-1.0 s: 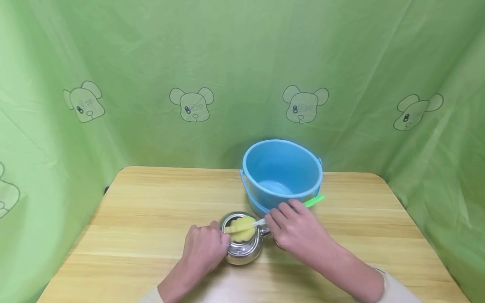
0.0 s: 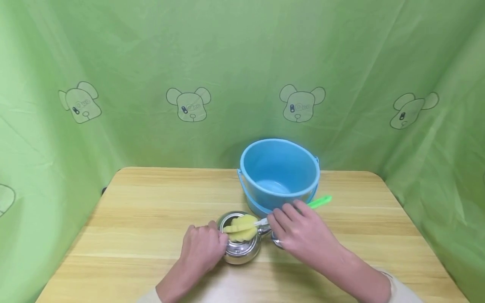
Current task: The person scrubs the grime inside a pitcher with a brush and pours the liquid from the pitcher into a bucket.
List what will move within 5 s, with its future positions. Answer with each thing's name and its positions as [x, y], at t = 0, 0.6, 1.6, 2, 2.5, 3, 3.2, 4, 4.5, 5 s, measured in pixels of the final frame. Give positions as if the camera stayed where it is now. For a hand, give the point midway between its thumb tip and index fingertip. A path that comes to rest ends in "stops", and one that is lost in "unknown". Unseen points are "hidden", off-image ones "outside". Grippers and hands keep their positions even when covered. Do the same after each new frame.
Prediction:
yellow sponge brush with green handle: [247, 226] [253, 221] [258, 214] [263, 216] [267, 216] [273, 216] [277, 217] [291, 220] [302, 219] [312, 221]
right hand: [287, 216] [295, 213] [311, 210] [316, 211] [317, 212] [323, 214] [326, 214] [339, 220] [350, 221] [360, 226]

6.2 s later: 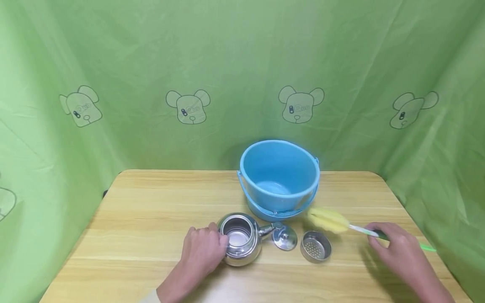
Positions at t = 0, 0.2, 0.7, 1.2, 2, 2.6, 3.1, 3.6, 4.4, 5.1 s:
right hand: [378, 232] [381, 233] [384, 236] [382, 238] [380, 239] [365, 235] [343, 232] [320, 230] [283, 226] [268, 224]

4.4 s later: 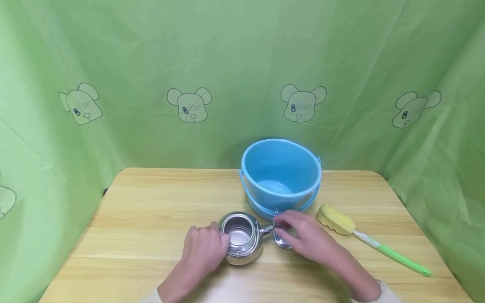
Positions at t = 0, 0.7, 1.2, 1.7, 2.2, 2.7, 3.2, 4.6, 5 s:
stainless steel teapot-style pitcher: [242, 238] [242, 238] [241, 238] [241, 239] [241, 239] [240, 239] [238, 237] [246, 195] [255, 176]
right hand: [285, 226] [269, 223] [266, 223] [270, 227] [271, 227] [269, 230] [270, 230] [289, 191] [298, 175]

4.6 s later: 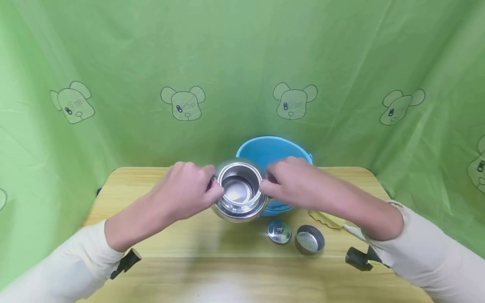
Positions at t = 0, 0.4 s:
stainless steel teapot-style pitcher: [240, 190] [249, 172]
left hand: [222, 187] [229, 170]
right hand: [282, 186] [290, 171]

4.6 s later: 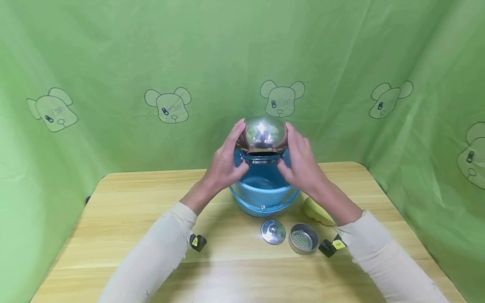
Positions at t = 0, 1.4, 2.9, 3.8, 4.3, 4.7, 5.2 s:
left hand: [255, 144] [253, 147] [252, 152] [251, 154] stops

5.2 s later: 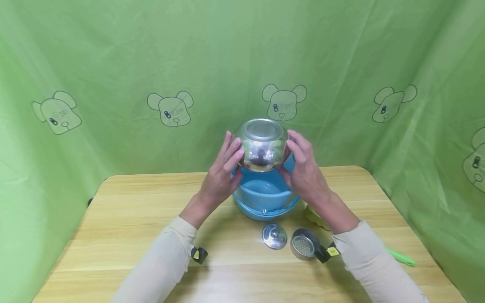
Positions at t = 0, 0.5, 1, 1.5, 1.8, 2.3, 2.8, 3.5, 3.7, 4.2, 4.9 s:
stainless steel teapot-style pitcher: [262, 145] [261, 144] [257, 146] [254, 149] [252, 152] [252, 156] [250, 159] [245, 171] [241, 175] [233, 186] [224, 202]
left hand: [253, 159] [251, 157] [248, 156] [246, 157] [244, 158] [242, 159] [240, 161] [233, 171] [230, 174] [222, 182] [214, 195]
right hand: [294, 153] [292, 151] [290, 151] [289, 154] [286, 156] [286, 157] [285, 159] [278, 166] [276, 171] [267, 180] [256, 194]

